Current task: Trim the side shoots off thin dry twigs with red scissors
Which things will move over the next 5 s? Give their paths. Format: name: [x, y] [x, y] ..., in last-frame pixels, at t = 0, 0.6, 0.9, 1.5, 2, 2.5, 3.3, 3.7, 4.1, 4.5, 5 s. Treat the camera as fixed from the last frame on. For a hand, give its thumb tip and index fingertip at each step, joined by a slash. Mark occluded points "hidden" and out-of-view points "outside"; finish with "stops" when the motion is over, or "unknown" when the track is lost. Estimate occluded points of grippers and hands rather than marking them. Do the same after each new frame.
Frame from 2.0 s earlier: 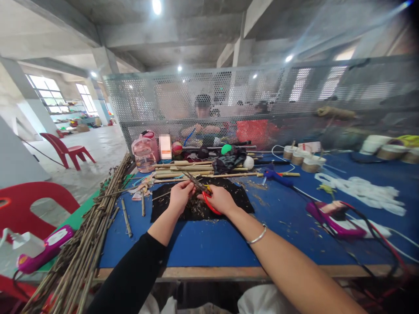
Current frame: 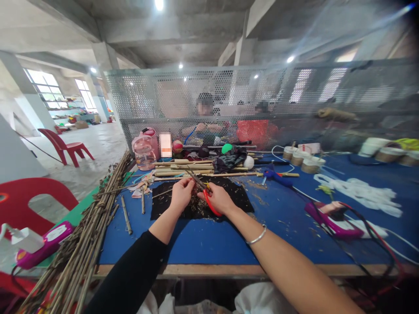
red and yellow scissors: [205, 188] [204, 189] [204, 188] [205, 191] [219, 187] [221, 179] [218, 178] [232, 167] [226, 173] [220, 174] [221, 174]
short thin dry twig: hidden hidden hidden hidden hidden hidden hidden [211, 198] [209, 209] [211, 208] [210, 203]
left hand: [173, 178]/[175, 181] [171, 178]/[175, 183] [169, 181]/[174, 182] [168, 180]/[171, 186] [150, 182]/[150, 179] [156, 182]/[155, 183] [154, 177]/[159, 175] [194, 193]/[192, 196] [195, 202]/[193, 199] [195, 199]/[194, 201] [188, 190]/[187, 191]
right hand: [176, 193]/[183, 193] [176, 193]/[183, 193] [176, 194]/[182, 190] [176, 194]/[185, 195] [188, 190]/[196, 190] [192, 182]/[195, 180] [190, 181]/[196, 183] [200, 171]/[199, 173] [194, 175]/[196, 178] [189, 181]/[191, 181] [188, 180]/[191, 179]

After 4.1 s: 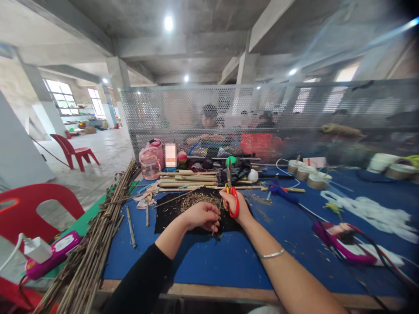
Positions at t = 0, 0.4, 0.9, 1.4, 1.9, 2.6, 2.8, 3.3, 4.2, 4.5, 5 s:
red and yellow scissors: [230, 189] [225, 190] [226, 191] [217, 199] [227, 191] [211, 200] stops
short thin dry twig: [214, 227] [215, 226] [214, 219] [204, 199] [211, 200] [204, 196] stops
left hand: [200, 219]/[197, 215] [200, 215]/[198, 217] [192, 205]/[191, 206] [177, 189]/[178, 194] [186, 201]/[188, 200] [184, 193]/[182, 195] [186, 196]/[185, 199] [183, 196]/[183, 200] stops
right hand: [198, 190]/[200, 192] [194, 196]/[195, 195] [193, 194]/[196, 193] [184, 204]/[188, 198] [192, 197]/[196, 196] [183, 205]/[187, 202] [183, 206]/[188, 201] [183, 206]/[192, 206] [182, 205]/[191, 203] [181, 207]/[189, 200] [181, 206]/[191, 205]

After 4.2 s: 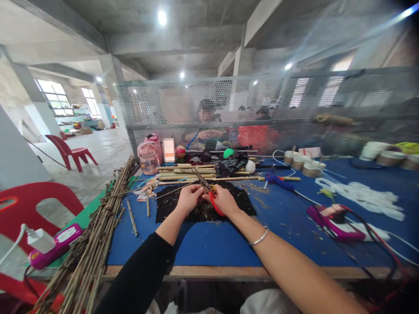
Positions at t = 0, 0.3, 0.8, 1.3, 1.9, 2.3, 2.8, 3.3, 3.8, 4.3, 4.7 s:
left hand: [183, 187]/[185, 188] [181, 187]/[183, 187] [180, 186]/[182, 189] [179, 186]/[180, 186] [180, 184]/[180, 188] [175, 181]/[175, 184] [179, 183]/[179, 184] [180, 184]/[179, 186] [179, 182]/[179, 185] [181, 185]/[182, 187] [178, 184]/[178, 182]

